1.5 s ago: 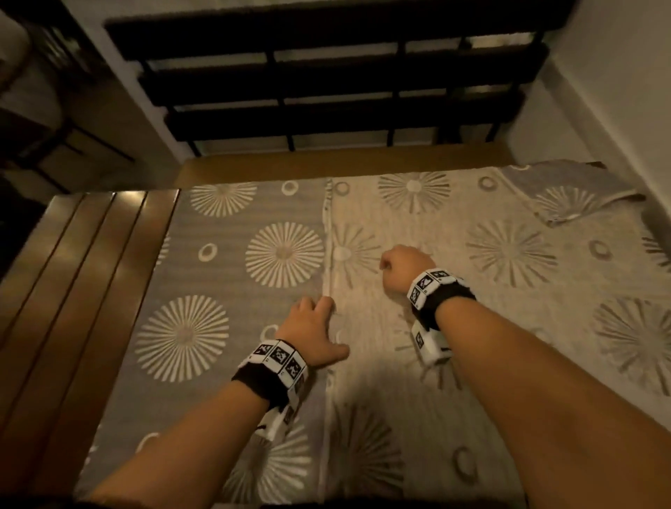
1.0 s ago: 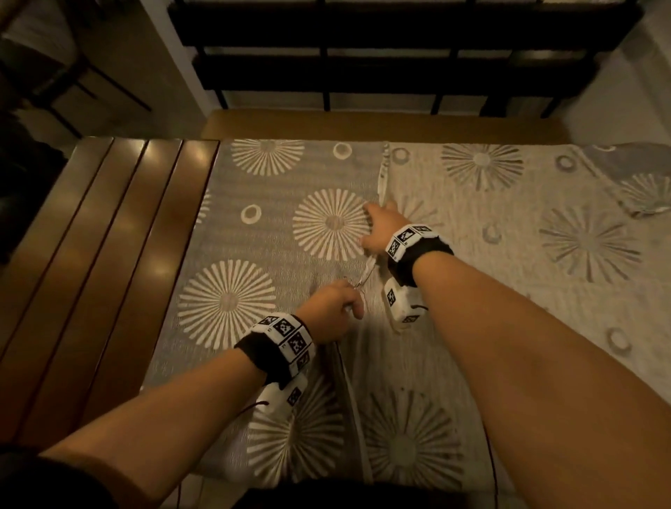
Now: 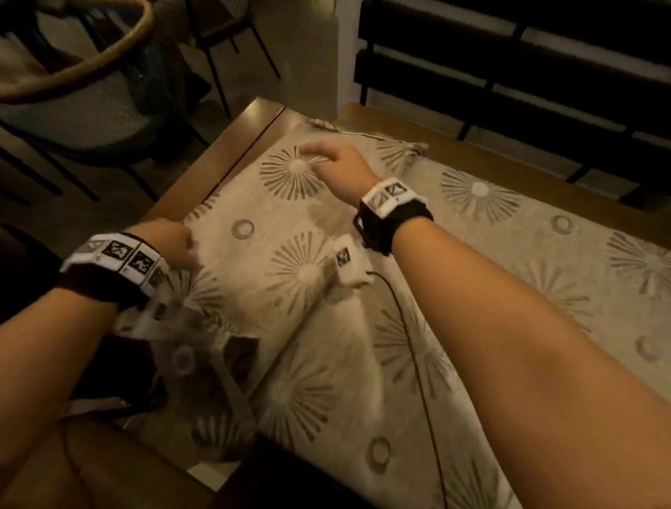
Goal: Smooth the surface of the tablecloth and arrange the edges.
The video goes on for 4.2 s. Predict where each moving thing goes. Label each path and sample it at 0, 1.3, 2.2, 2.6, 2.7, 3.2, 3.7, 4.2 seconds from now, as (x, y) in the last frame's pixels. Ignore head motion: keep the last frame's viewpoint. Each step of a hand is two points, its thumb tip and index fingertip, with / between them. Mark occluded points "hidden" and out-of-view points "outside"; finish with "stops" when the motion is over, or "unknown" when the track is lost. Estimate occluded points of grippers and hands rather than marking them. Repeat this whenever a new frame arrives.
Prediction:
grey sunburst-patterned tablecloth: (440, 315) (437, 305) (370, 296) (358, 288) (360, 292) (360, 294) (355, 288) (344, 265)
left hand: (199, 264)/(183, 256) (208, 290)/(199, 290) (118, 292)/(121, 266) (61, 311)/(64, 297) (70, 313)/(71, 303) (64, 308)/(64, 307) (94, 271)/(89, 268) (206, 146)/(202, 131)
right hand: (319, 173)/(300, 155) (317, 241)/(315, 237) (186, 242)/(200, 216) (174, 226)/(177, 206) (193, 223)/(201, 203) (198, 230)/(205, 203) (210, 202)/(224, 190) (255, 186)/(284, 161)

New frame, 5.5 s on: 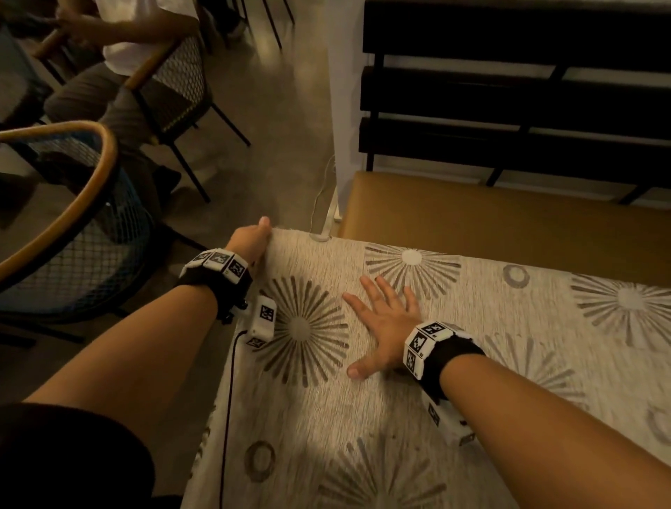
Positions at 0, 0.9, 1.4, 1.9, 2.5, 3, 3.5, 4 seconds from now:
grey sunburst-patterned tablecloth: (535, 430) (537, 456) outside outside outside outside outside outside
left hand: (269, 216)/(268, 236) (264, 322)/(260, 322) (247, 403)/(242, 403) outside outside outside outside outside
right hand: (350, 377)/(344, 293) (347, 378)/(342, 294) (327, 450)/(325, 405) outside outside outside outside outside

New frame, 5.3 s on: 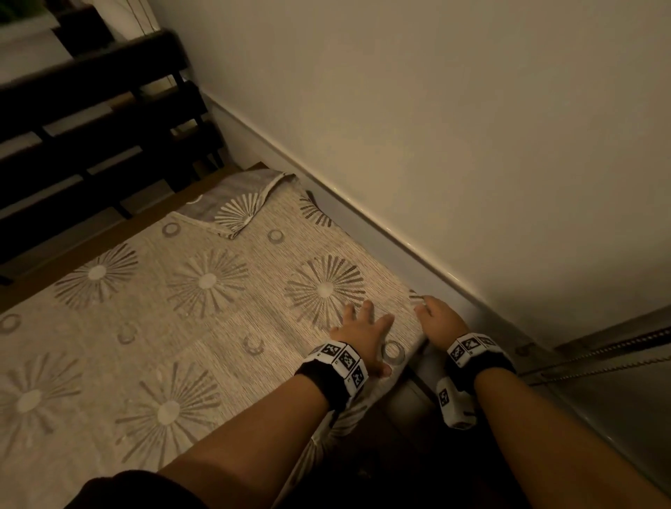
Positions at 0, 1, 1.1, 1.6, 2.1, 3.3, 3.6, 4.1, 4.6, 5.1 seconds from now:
grey sunburst-patterned tablecloth: (94, 409) (133, 336) (124, 348) (115, 342) (112, 361) (65, 426) (62, 442) outside outside outside
left hand: (388, 375)/(389, 317) (249, 225)/(221, 203) (245, 226)/(229, 213) (218, 197)/(219, 208) (247, 220)/(226, 194) (275, 310)/(270, 279) (271, 322)/(270, 279) (267, 382)/(257, 343) outside/(111, 500) outside
right hand: (414, 302)/(413, 310) (280, 189)/(270, 188) (274, 189)/(264, 182) (265, 177)/(270, 183) (263, 197)/(262, 180) (260, 344)/(257, 318) (383, 292)/(402, 271) (270, 395)/(271, 356) outside/(139, 491) outside

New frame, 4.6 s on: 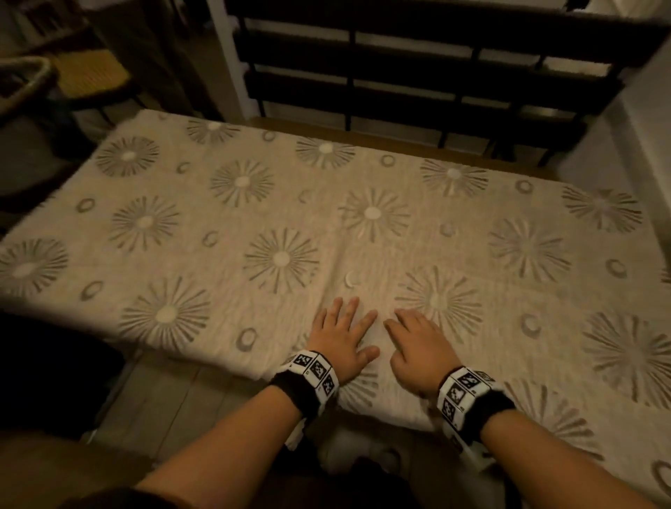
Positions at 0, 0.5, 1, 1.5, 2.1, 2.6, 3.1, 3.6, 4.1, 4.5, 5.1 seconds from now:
grey sunburst-patterned tablecloth: (346, 247) (324, 242) (296, 231) (292, 219) (281, 215) (274, 205) (255, 190) (252, 191) (279, 209) (315, 233) (333, 246)
left hand: (379, 346)/(373, 308) (257, 306)/(262, 276) (139, 247)/(137, 226) (71, 225)/(55, 214) (150, 175)/(151, 156) (141, 120)/(133, 113) (144, 105)/(144, 113) (145, 103)/(148, 97) (179, 136)/(187, 119) (239, 136)/(247, 122) (337, 172)/(336, 160)
right hand: (395, 352)/(387, 321) (254, 278)/(262, 274) (202, 237)/(212, 232) (198, 230)/(212, 226) (186, 180)/(194, 169) (200, 153)/(223, 135) (196, 152)/(214, 127) (197, 153)/(214, 127) (212, 150)/(227, 134) (343, 174)/(361, 164) (501, 212)/(521, 207)

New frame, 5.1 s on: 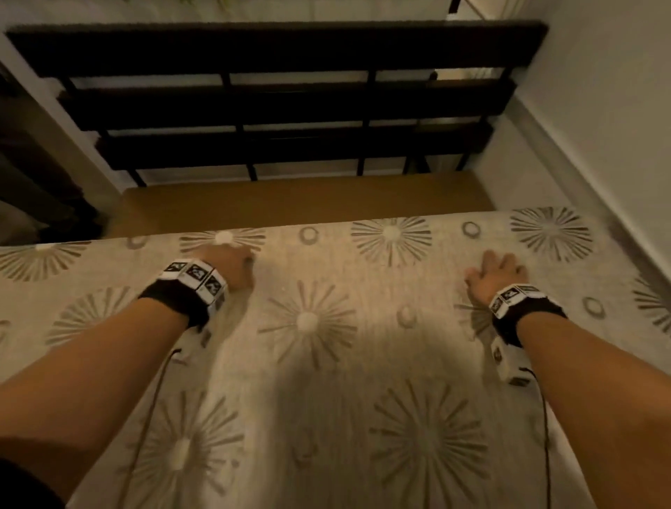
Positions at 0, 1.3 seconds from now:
grey sunburst-patterned tablecloth: (283, 383) (312, 377)
left hand: (257, 279)/(251, 257) (363, 258)/(340, 226)
right hand: (468, 270)/(483, 253) (491, 221)/(501, 209)

